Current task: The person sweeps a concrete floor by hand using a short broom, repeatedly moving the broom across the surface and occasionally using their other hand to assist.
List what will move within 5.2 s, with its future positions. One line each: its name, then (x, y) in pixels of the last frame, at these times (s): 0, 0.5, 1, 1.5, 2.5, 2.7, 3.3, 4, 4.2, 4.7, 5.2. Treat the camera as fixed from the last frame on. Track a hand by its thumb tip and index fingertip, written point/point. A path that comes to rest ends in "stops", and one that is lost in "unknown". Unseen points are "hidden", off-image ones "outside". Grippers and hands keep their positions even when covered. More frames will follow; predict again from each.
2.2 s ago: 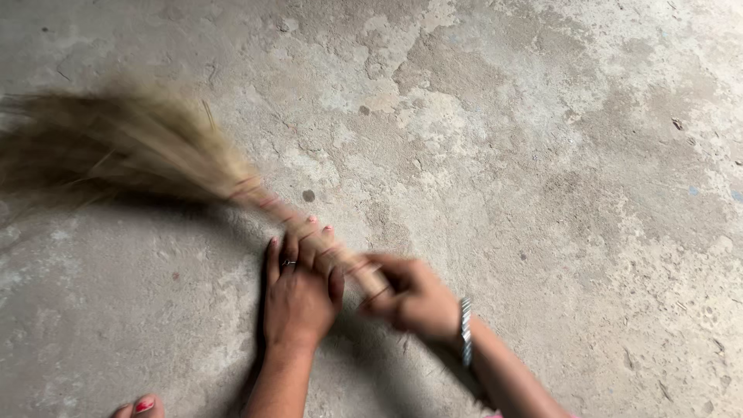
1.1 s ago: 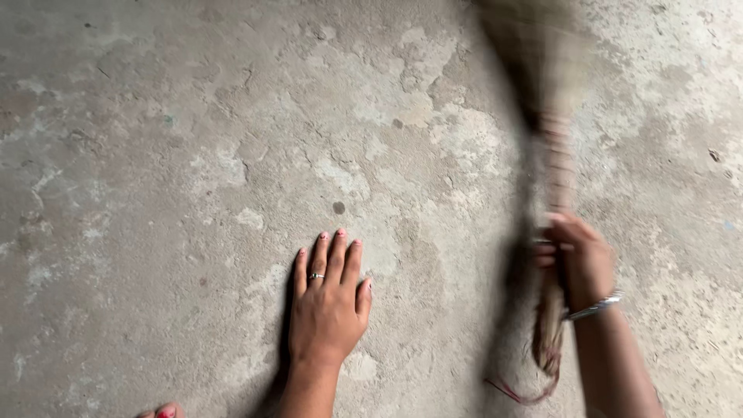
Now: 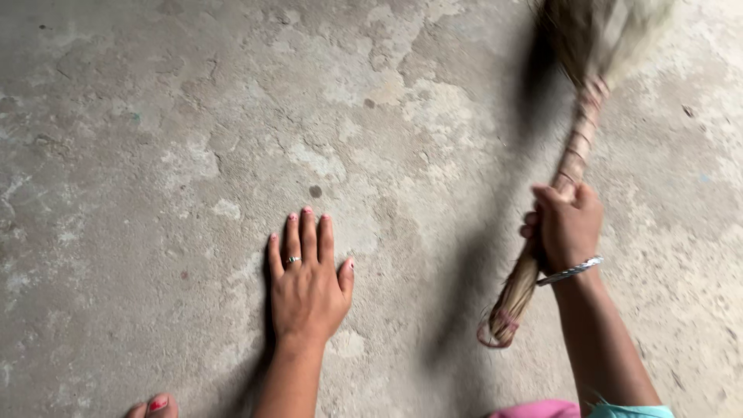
short straw broom: (593, 93) (334, 149) (449, 49) (513, 89) (567, 62) (391, 46) (497, 101) (428, 114) (563, 93) (293, 128) (377, 36)
left hand: (348, 259)/(321, 216) (380, 210)/(355, 166) (379, 214)/(353, 176) (372, 213)/(352, 178) (408, 181)/(364, 159) (440, 138)/(398, 127) (507, 169)/(471, 128) (467, 195)/(430, 144) (550, 170)/(539, 105) (360, 192)/(317, 172) (410, 136)/(377, 108)
right hand: (537, 187)/(551, 190) (420, 255)/(414, 202) (454, 218)/(463, 172) (507, 189)/(526, 154) (520, 175)/(533, 166) (457, 211)/(468, 175) (516, 186)/(507, 168) (487, 219)/(527, 195) (503, 224)/(519, 204) (483, 214)/(523, 187) (484, 218)/(518, 199)

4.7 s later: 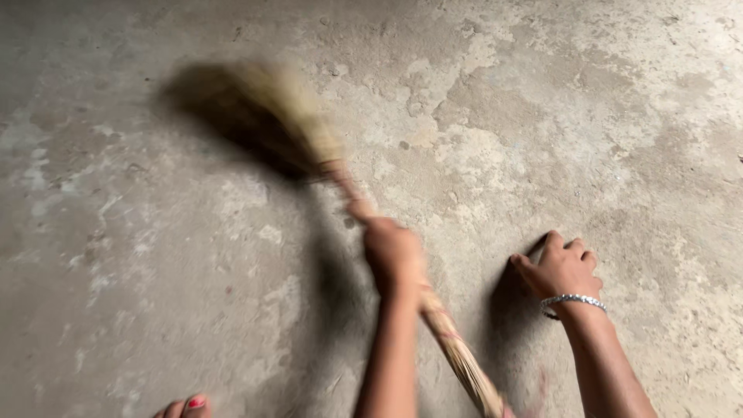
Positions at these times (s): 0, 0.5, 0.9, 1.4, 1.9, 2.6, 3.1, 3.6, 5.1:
short straw broom: (333, 170) (410, 95) (413, 160) (367, 114) (537, 151) (440, 166) (382, 132) (585, 157) (474, 154)
left hand: (388, 229)/(352, 209) (436, 182)/(408, 155) (445, 231)/(455, 246) (398, 196)/(390, 187) (555, 205)/(531, 159) (469, 242)/(441, 201) (439, 218)/(399, 166) (580, 210)/(563, 147) (505, 227)/(506, 221)
right hand: (511, 257)/(554, 232) (511, 261)/(549, 244) (505, 250)/(550, 242) (534, 238)/(572, 230) (540, 263)/(584, 250) (520, 266)/(570, 250) (521, 265)/(570, 250) (555, 274)/(566, 262) (529, 269)/(574, 260)

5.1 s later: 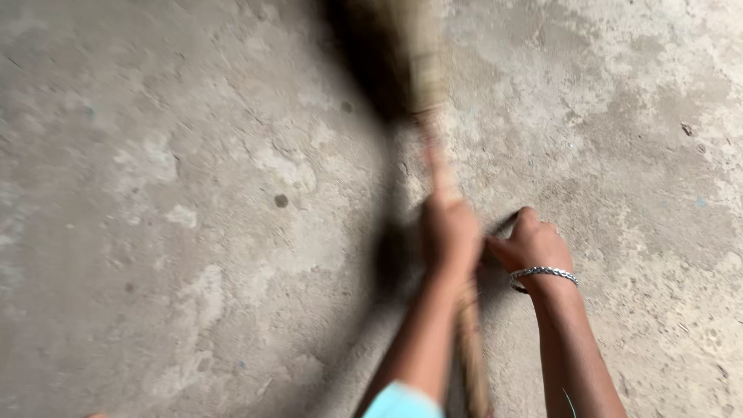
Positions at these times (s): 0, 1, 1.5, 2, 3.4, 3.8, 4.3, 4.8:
short straw broom: (426, 121) (545, 115) (316, 147) (409, 106) (473, 111) (249, 116) (517, 112) (297, 146)
left hand: (458, 204)/(459, 197) (531, 186)/(525, 130) (372, 212)/(342, 202) (444, 198)/(419, 166) (491, 188)/(458, 132) (316, 193)/(279, 171) (515, 190)/(494, 136) (351, 211)/(353, 207)
right hand: (483, 245)/(527, 235) (503, 233)/(521, 232) (475, 242)/(525, 228) (482, 245)/(526, 230) (490, 237)/(525, 225) (480, 233)/(527, 212) (491, 239)/(529, 201) (464, 248)/(524, 217)

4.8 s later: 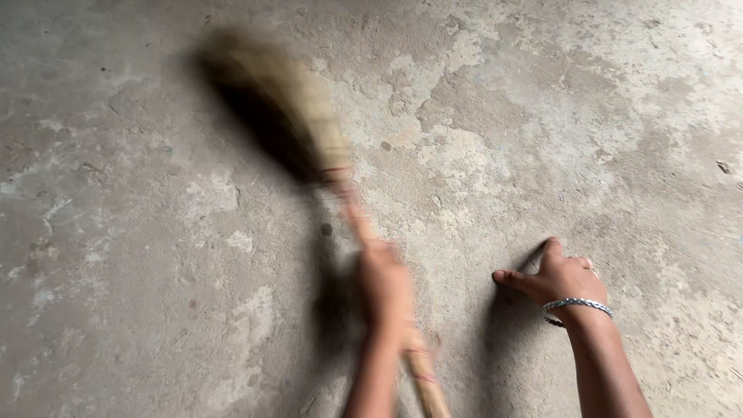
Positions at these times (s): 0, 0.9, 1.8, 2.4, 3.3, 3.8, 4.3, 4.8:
short straw broom: (340, 181) (424, 170) (520, 162) (325, 190) (376, 181) (340, 138) (546, 171) (273, 197)
left hand: (387, 242)/(388, 238) (458, 260)/(425, 201) (552, 234)/(512, 197) (382, 261)/(388, 270) (422, 260)/(418, 250) (393, 225)/(399, 230) (556, 220)/(529, 172) (346, 247)/(292, 223)
right hand: (494, 280)/(555, 251) (500, 278)/(558, 247) (540, 272)/(559, 254) (492, 273)/(553, 252) (499, 275)/(557, 253) (502, 274)/(560, 254) (532, 269)/(551, 240) (506, 264)/(554, 249)

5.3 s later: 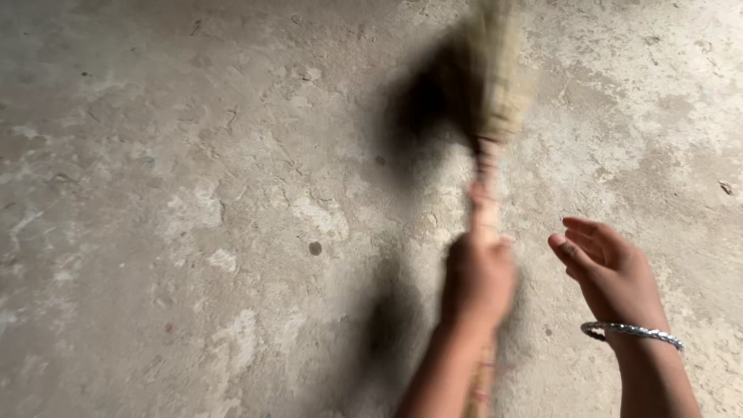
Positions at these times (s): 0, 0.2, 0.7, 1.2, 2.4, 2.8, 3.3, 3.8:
short straw broom: (489, 146) (290, 190) (501, 147) (366, 200) (493, 169) (309, 208) (460, 173) (429, 181)
left hand: (504, 242)/(470, 189) (363, 269)/(289, 247) (526, 223)/(486, 178) (413, 284)/(420, 288) (498, 253)/(469, 198) (374, 280)/(322, 243) (473, 267)/(451, 238) (468, 262)/(430, 216)
right hand: (552, 238)/(566, 226) (554, 234)/(566, 221) (559, 233)/(566, 222) (509, 278)/(538, 305) (539, 256)/(541, 261) (553, 232)/(543, 237) (536, 253)/(536, 258) (519, 271)/(534, 261)

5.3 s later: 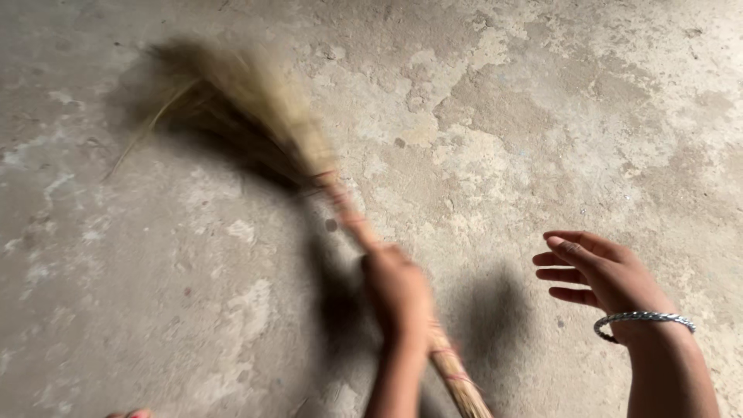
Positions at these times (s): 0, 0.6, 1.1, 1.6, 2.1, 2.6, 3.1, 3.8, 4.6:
short straw broom: (327, 181) (270, 153) (544, 144) (353, 168) (343, 119) (543, 139) (261, 172) (249, 164) (402, 138)
left hand: (384, 239)/(327, 213) (348, 229)/(301, 205) (541, 226)/(513, 182) (393, 227)/(344, 193) (402, 210)/(405, 209) (553, 207)/(530, 166) (334, 213)/(273, 201) (346, 204)/(305, 205) (408, 244)/(389, 204)
right hand: (558, 236)/(548, 239) (571, 236)/(558, 240) (572, 232)/(556, 238) (549, 232)/(539, 238) (578, 230)/(562, 235) (559, 229)/(547, 229) (546, 228)/(534, 226) (548, 230)/(538, 227) (425, 271)/(420, 257)

